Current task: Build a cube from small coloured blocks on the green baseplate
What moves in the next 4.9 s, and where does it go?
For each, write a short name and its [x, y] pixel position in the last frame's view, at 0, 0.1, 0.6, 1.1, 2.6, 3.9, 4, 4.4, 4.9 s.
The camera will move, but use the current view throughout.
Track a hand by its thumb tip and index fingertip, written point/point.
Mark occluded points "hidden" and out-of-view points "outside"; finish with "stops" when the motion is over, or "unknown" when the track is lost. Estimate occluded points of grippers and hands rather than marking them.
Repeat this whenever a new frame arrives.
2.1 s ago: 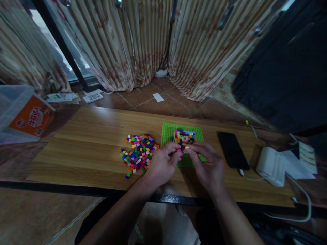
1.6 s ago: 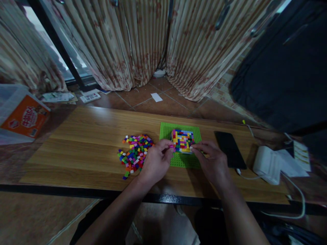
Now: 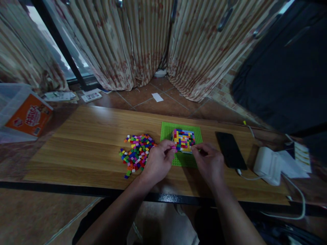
small magenta block: [174, 147] [175, 147] [179, 148] [199, 145] [174, 146] stops
left hand: [177, 150]/[178, 149] [177, 149]/[178, 149] [180, 151]/[182, 150] [170, 145]/[171, 142] [172, 153]/[177, 146] [147, 142]/[153, 137] [147, 142]/[153, 139] [151, 143]/[153, 142] [152, 143]/[154, 145]
right hand: [194, 147]/[192, 151] [195, 147]/[193, 151] [181, 153]/[178, 150] [202, 147]/[201, 146] [179, 148]/[177, 147] [177, 153]/[174, 148] [178, 153]/[175, 148] [181, 152]/[178, 148] [181, 152]/[178, 148]

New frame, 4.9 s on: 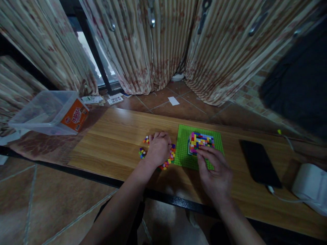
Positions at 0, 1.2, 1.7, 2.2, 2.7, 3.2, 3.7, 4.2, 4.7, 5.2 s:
small purple block: hidden hidden hidden hidden hidden hidden hidden [196, 151] [199, 156] [205, 152]
left hand: [169, 145]/[171, 148] [192, 151]/[196, 146] [190, 152]/[194, 147] [190, 153]/[194, 150] [169, 143]/[173, 140] [176, 145]/[175, 147] [172, 144]/[173, 146] [195, 153]/[195, 150] [200, 157]/[200, 155] [191, 150]/[190, 148]
right hand: [200, 157]/[196, 152] [208, 155]/[205, 153] [203, 153]/[201, 151] [203, 155]/[199, 153] [211, 154]/[209, 149] [211, 155]/[207, 152] [215, 154]/[210, 151] [204, 159]/[200, 151] [205, 159]/[200, 155] [209, 155]/[205, 153]

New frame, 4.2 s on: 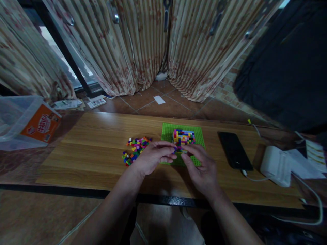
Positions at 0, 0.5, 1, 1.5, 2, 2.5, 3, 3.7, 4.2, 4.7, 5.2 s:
small purple block: [177, 149] [180, 153] [187, 148] [185, 149] hidden hidden hidden hidden hidden hidden hidden
right hand: [184, 156]/[180, 148] [185, 156]/[181, 152] [190, 151]/[187, 149] [187, 150]/[185, 150] [193, 150]/[190, 150] [190, 152]/[185, 150] [190, 152]/[186, 148] [189, 153]/[186, 151] [191, 150]/[190, 148] [188, 149]/[190, 148] [192, 144]/[194, 141]

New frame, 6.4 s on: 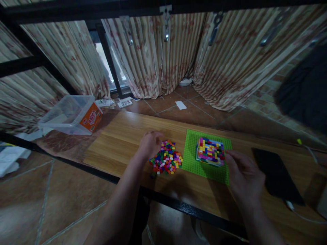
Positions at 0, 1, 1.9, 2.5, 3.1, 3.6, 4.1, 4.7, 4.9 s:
small dark purple block: hidden hidden [211, 157] [231, 159] [221, 160] stops
left hand: [160, 140]/[164, 138] [169, 147]/[173, 148] [213, 161]/[211, 158] [209, 158]/[208, 157] [200, 154]/[201, 154] [199, 155]/[201, 155] [198, 155]/[200, 155] stops
right hand: [228, 155]/[225, 154] [227, 157]/[224, 155] [211, 160]/[209, 159] [231, 161]/[228, 159] [223, 163]/[220, 162] [222, 161]/[219, 160] [222, 161]/[219, 160] [222, 162]/[220, 161] [224, 163]/[220, 161]

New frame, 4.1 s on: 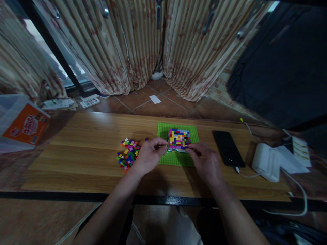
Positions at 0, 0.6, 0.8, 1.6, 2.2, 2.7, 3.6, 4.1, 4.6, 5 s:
left hand: [168, 148]/[170, 148] [167, 147]/[169, 147] [166, 148]/[169, 148] [166, 148]/[168, 147] [166, 148]/[168, 147] [165, 148]/[167, 148] [164, 148]/[167, 148] [165, 148]/[167, 148] [169, 151]/[171, 145] [173, 152]/[174, 145]
right hand: [188, 149]/[187, 148] [188, 150]/[187, 150] [190, 150]/[187, 149] [193, 148]/[190, 148] [192, 148]/[189, 147] [190, 147]/[189, 147] [190, 145]/[191, 145] [189, 145]/[191, 145] [186, 148]/[184, 146] [174, 155]/[171, 150]

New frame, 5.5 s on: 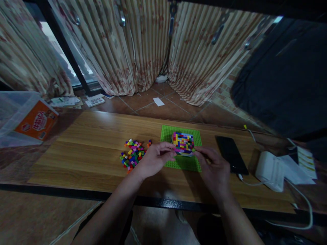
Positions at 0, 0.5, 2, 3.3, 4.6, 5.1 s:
small violet block: hidden hidden hidden [180, 150] [195, 149] [195, 149]
left hand: [176, 155]/[177, 151] [172, 151]/[173, 148] [155, 141]/[156, 139] [177, 154]/[181, 144] [171, 151]/[173, 145] [171, 151]/[174, 147]
right hand: [196, 153]/[193, 151] [196, 154]/[196, 154] [204, 146]/[205, 148] [183, 153]/[180, 149] [198, 150]/[194, 150] [196, 151]/[193, 150]

